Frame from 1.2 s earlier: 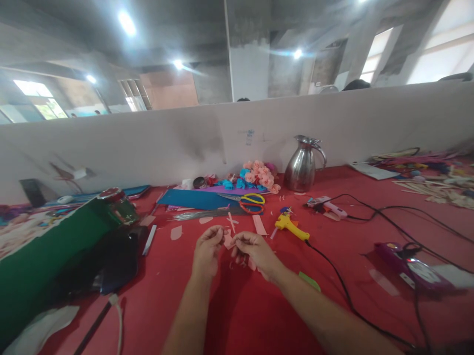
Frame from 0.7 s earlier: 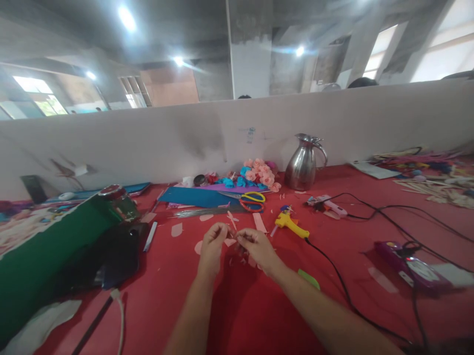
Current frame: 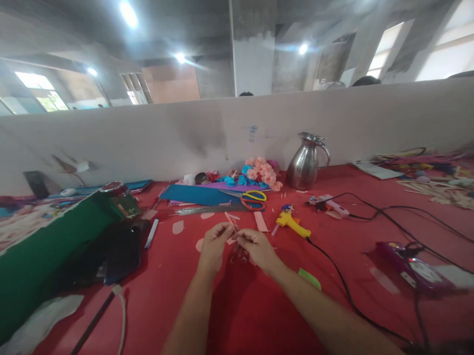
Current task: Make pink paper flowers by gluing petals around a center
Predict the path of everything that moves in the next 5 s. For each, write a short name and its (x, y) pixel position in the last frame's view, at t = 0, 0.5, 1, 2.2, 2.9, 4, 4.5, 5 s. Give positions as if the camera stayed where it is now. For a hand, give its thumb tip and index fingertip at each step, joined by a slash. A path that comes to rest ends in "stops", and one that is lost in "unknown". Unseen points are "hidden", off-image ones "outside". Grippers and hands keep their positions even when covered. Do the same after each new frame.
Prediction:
thin wire stem with rolled pink paper center: (233, 226) (234, 226) (207, 223) (194, 217) (209, 217) (206, 224) (192, 223) (212, 223)
left hand: (234, 227)/(236, 229) (234, 226)/(234, 231) (207, 218)/(204, 219) (199, 218)/(197, 224) (211, 222)/(211, 226) (218, 232)/(214, 228) (207, 226)/(204, 228) (230, 232)/(225, 236)
right hand: (234, 237)/(234, 243) (235, 236)/(234, 242) (242, 239)/(237, 245) (264, 220)/(261, 218) (259, 251)/(254, 252) (246, 237)/(244, 242) (236, 238)/(232, 239) (234, 232)/(233, 229)

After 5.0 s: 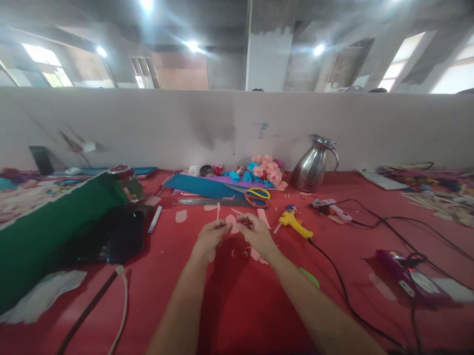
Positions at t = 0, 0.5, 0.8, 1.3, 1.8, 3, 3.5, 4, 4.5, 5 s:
thin wire stem with rolled pink paper center: (218, 214) (221, 214) (222, 214) (223, 213) (222, 212) (221, 213) (218, 216) (223, 212) (210, 217) (215, 225)
pink paper petal: (232, 223) (235, 225) (235, 225) (235, 225) (238, 225) (235, 223) (249, 212) (236, 220) (230, 241) (223, 252)
yellow hot glue gun: (293, 223) (293, 223) (293, 223) (293, 223) (293, 223) (293, 223) (293, 223) (293, 223) (290, 219) (298, 213)
left hand: (235, 224)/(229, 228) (237, 226)/(232, 230) (238, 225)/(233, 230) (239, 226)/(233, 225) (236, 223)/(234, 228) (236, 225)/(237, 226) (228, 232)/(229, 234) (234, 219)/(233, 216) (228, 232)/(225, 231) (221, 245)/(220, 247)
right hand: (238, 225)/(237, 222) (239, 224)/(239, 228) (239, 227)/(239, 227) (238, 229)/(238, 228) (241, 224)/(240, 224) (239, 223)/(234, 224) (252, 212)/(248, 213) (242, 221)/(241, 222) (289, 226)/(288, 214) (292, 222)/(293, 222)

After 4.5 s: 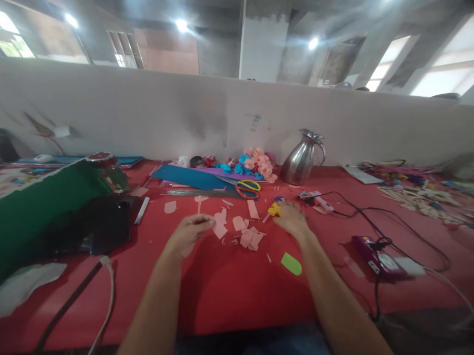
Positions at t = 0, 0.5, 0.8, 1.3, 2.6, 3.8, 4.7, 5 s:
thin wire stem with rolled pink paper center: (199, 207) (204, 216) (207, 218) (207, 219) (208, 219) (207, 217) (227, 204) (230, 197)
pink paper petal: (219, 230) (213, 241) (214, 242) (212, 241) (212, 240) (213, 237) (230, 216) (246, 201)
yellow hot glue gun: (278, 210) (284, 204) (236, 240) (232, 242) (232, 237) (251, 226) (286, 213) (286, 213)
left hand: (217, 222)/(214, 221) (210, 235)/(210, 237) (211, 235)/(212, 236) (213, 234)/(213, 240) (212, 240)/(214, 242) (210, 237)/(211, 237) (231, 220)/(228, 212) (231, 208)/(230, 205)
right hand: (277, 217)/(276, 206) (279, 213)/(280, 213) (234, 249)/(231, 249) (229, 251)/(227, 248) (231, 244)/(226, 240) (247, 233)/(243, 228) (234, 216)/(233, 221) (251, 196)/(247, 199)

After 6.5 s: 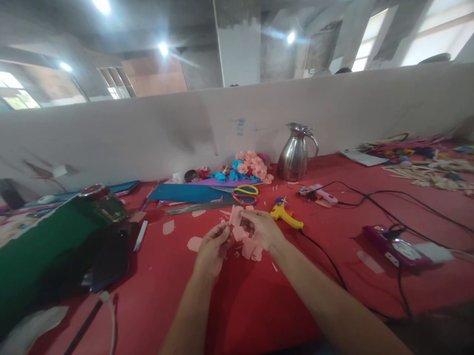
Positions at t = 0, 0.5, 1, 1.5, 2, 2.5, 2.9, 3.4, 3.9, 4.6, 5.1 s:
thin wire stem with rolled pink paper center: (231, 219) (231, 219) (231, 219) (221, 215) (220, 217) (233, 224) (233, 226) (234, 233) (236, 233) (223, 225) (224, 225)
pink paper petal: (236, 216) (235, 217) (235, 217) (225, 212) (226, 215) (238, 219) (238, 220) (239, 222) (237, 222) (223, 216) (222, 218)
left hand: (232, 229)/(230, 225) (231, 230)/(228, 222) (231, 229)/(229, 225) (225, 227)/(222, 223) (225, 227)/(222, 224) (233, 232)/(231, 227) (233, 232)/(231, 229) (233, 233)/(232, 233) (236, 234)/(236, 233) (224, 228)/(223, 225) (226, 229)/(227, 230)
right hand: (240, 212)/(240, 217) (240, 212)/(240, 217) (240, 213)/(241, 216) (241, 221)/(241, 215) (235, 220)/(232, 222) (238, 218)/(242, 222) (236, 219)/(238, 224) (235, 222)/(239, 227) (234, 224)/(237, 228) (227, 235)/(227, 236) (226, 238)/(227, 236)

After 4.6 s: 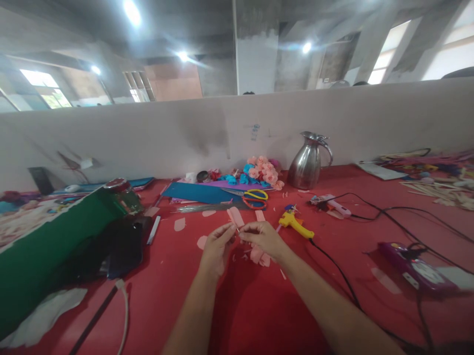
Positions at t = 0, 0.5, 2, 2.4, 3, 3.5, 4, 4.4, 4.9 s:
pink paper petal: (236, 217) (235, 219) (233, 222) (232, 222) (231, 224) (229, 224) (227, 225) (231, 224) (232, 225)
left hand: (237, 228)/(235, 226) (239, 230)/(239, 231) (237, 231)/(234, 231) (236, 231)/(236, 228) (238, 232)/(237, 232) (238, 232)/(236, 234) (237, 232)/(235, 234) (238, 234)/(235, 236) (239, 234)/(232, 237)
right hand: (239, 235)/(239, 237) (239, 238)/(238, 237) (238, 241)/(237, 240) (238, 241)/(238, 241) (236, 242)/(237, 243) (235, 244)/(235, 245) (234, 242)/(235, 242) (234, 242)/(233, 241) (232, 240)/(228, 240)

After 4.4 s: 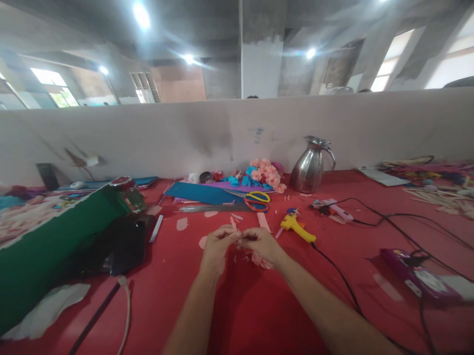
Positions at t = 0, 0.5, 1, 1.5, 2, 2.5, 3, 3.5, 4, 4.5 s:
thin wire stem with rolled pink paper center: (235, 228) (235, 229) (230, 223) (227, 221) (229, 220) (235, 222) (235, 225) (237, 227) (236, 224) (238, 220)
pink paper petal: (234, 225) (235, 226) (230, 220) (227, 218) (228, 216) (234, 219) (234, 222) (237, 224) (236, 221) (238, 217)
left hand: (241, 235)/(238, 236) (242, 235)/(235, 238) (237, 229)/(235, 231) (238, 232)/(232, 235) (236, 226)/(238, 224) (239, 229)/(239, 229) (237, 229)/(238, 228) (241, 234)/(239, 233) (239, 232)/(239, 229) (240, 232)/(240, 228)
right hand: (236, 242)/(235, 242) (235, 241)/(230, 240) (238, 236)/(237, 234) (241, 233)/(240, 234) (253, 222)/(256, 229) (238, 236)/(239, 233) (238, 239)/(233, 241) (238, 241)/(232, 244) (237, 239)/(233, 244) (238, 237)/(236, 239)

